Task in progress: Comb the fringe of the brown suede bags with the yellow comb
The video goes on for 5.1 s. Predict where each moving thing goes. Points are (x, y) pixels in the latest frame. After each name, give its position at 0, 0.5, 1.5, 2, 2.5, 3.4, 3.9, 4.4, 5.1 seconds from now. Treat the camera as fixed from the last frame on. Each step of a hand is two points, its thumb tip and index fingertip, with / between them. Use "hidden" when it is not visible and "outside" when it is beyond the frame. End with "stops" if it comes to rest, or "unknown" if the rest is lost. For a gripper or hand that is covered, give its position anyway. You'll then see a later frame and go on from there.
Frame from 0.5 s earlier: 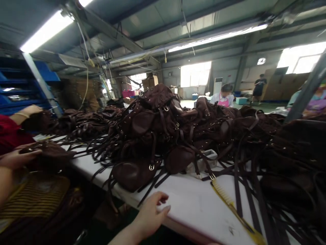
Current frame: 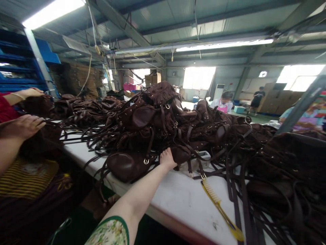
yellow wide-tooth comb: (221, 210) (221, 210) (218, 191) (215, 234) (206, 233) (186, 232) outside (175, 235) outside
brown suede fringed bag: (179, 154) (171, 193) (166, 242) outside outside outside outside outside outside
left hand: (177, 165)/(171, 150) (170, 222)/(177, 214) outside outside outside outside outside outside outside

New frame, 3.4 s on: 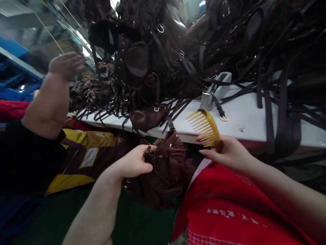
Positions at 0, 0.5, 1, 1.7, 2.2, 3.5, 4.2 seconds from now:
yellow wide-tooth comb: (210, 132) (182, 152) (201, 138) (188, 179) (196, 173) (194, 160) (195, 161)
brown suede fringed bag: (160, 171) (162, 199) (171, 192) (169, 197) (170, 202) (179, 212) (179, 217)
left hand: (152, 170)/(164, 162) (164, 175)/(174, 170) (161, 171)/(172, 167) (169, 163)/(176, 155) (196, 163)/(200, 170) (212, 177)/(212, 177) (224, 187)/(219, 185)
right hand: (200, 153)/(197, 143) (188, 177)/(183, 156) (199, 157)/(193, 150) (198, 191)/(197, 190) (209, 187)/(214, 186) (203, 162)/(200, 159) (205, 162)/(204, 161)

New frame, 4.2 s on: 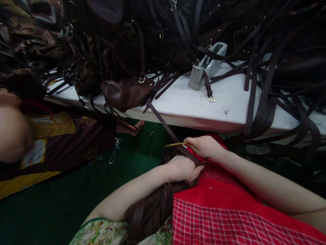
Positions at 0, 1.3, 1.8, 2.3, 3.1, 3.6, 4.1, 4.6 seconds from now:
yellow wide-tooth comb: (178, 144) (173, 149) (185, 118) (178, 145) (193, 122) (181, 160) (195, 143) (190, 137)
brown suede fringed bag: (158, 201) (154, 203) (155, 185) (157, 189) (156, 185) (160, 184) (163, 184) (166, 189)
left hand: (203, 168)/(199, 165) (204, 171)/(197, 168) (176, 146)/(176, 156) (187, 153)/(186, 161) (168, 137)/(170, 148) unknown
right hand: (188, 145)/(186, 144) (179, 146)/(183, 146) (189, 123)/(190, 129) (190, 147)/(188, 147) (190, 139)/(187, 132) (193, 179)/(183, 165) (201, 167)/(196, 163) (198, 150)/(195, 145)

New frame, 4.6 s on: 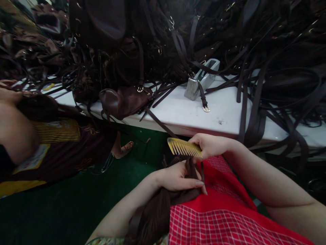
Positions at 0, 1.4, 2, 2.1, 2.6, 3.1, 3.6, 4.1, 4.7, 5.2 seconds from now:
yellow wide-tooth comb: (186, 148) (169, 134) (177, 160) (176, 158) (185, 140) (175, 157) (192, 134) (203, 134) (182, 166) (173, 158)
brown suede fringed bag: (160, 204) (158, 205) (157, 202) (157, 205) (157, 200) (157, 213) (142, 175) (141, 174) (151, 172) (149, 173)
left hand: (205, 187)/(206, 195) (201, 177)/(198, 188) (186, 167)/(187, 184) (191, 172)/(189, 191) (181, 159)/(182, 175) (197, 178)/(193, 196) (124, 137)/(135, 145) (127, 133)/(127, 149) (125, 143)/(132, 149) (124, 149)/(132, 151)
right hand: (193, 162)/(191, 155) (176, 137)/(179, 138) (189, 162)/(186, 162) (188, 160)/(185, 159) (192, 146)/(192, 150) (186, 160)/(185, 160) (194, 144)/(195, 141) (194, 146)/(195, 140) (193, 164)/(181, 160) (174, 179)/(170, 150)

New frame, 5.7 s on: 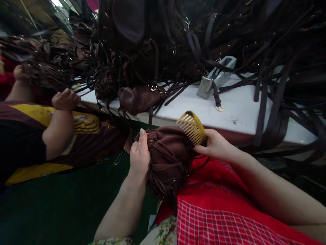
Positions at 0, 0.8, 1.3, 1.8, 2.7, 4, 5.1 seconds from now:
yellow wide-tooth comb: (194, 129) (199, 135) (183, 168) (209, 147) (205, 136) (193, 135) (210, 142)
brown suede fringed bag: (168, 160) (180, 156) (180, 153) (178, 152) (188, 175) (181, 171) (176, 170)
left hand: (144, 129)/(149, 134) (159, 140)/(165, 149) (154, 133)/(161, 138) (149, 129)/(154, 135) (216, 175)/(216, 182) (195, 167)/(196, 170) (179, 152)/(181, 154)
right hand: (194, 148)/(191, 144) (186, 146)/(193, 151) (191, 186)/(191, 178) (208, 178)/(211, 174) (211, 153)/(211, 147) (194, 143)/(196, 143) (206, 159)/(196, 151)

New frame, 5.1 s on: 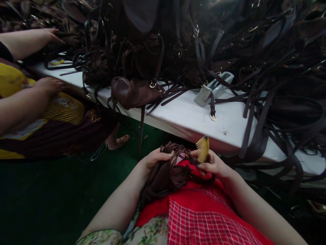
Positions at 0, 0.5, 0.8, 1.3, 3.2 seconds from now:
yellow wide-tooth comb: (204, 150) (203, 160) (207, 145) (188, 147) (170, 150)
brown suede fringed bag: (166, 176) (162, 176) (163, 174) (165, 175) (173, 172)
left hand: (172, 157)/(172, 159) (167, 153)/(167, 162) (170, 151)/(169, 160) (174, 155)/(174, 162) (215, 200)/(209, 196)
right hand: (198, 167)/(188, 157) (212, 178)/(187, 164) (205, 154)/(205, 148) (181, 158)/(180, 157) (173, 152)/(174, 155)

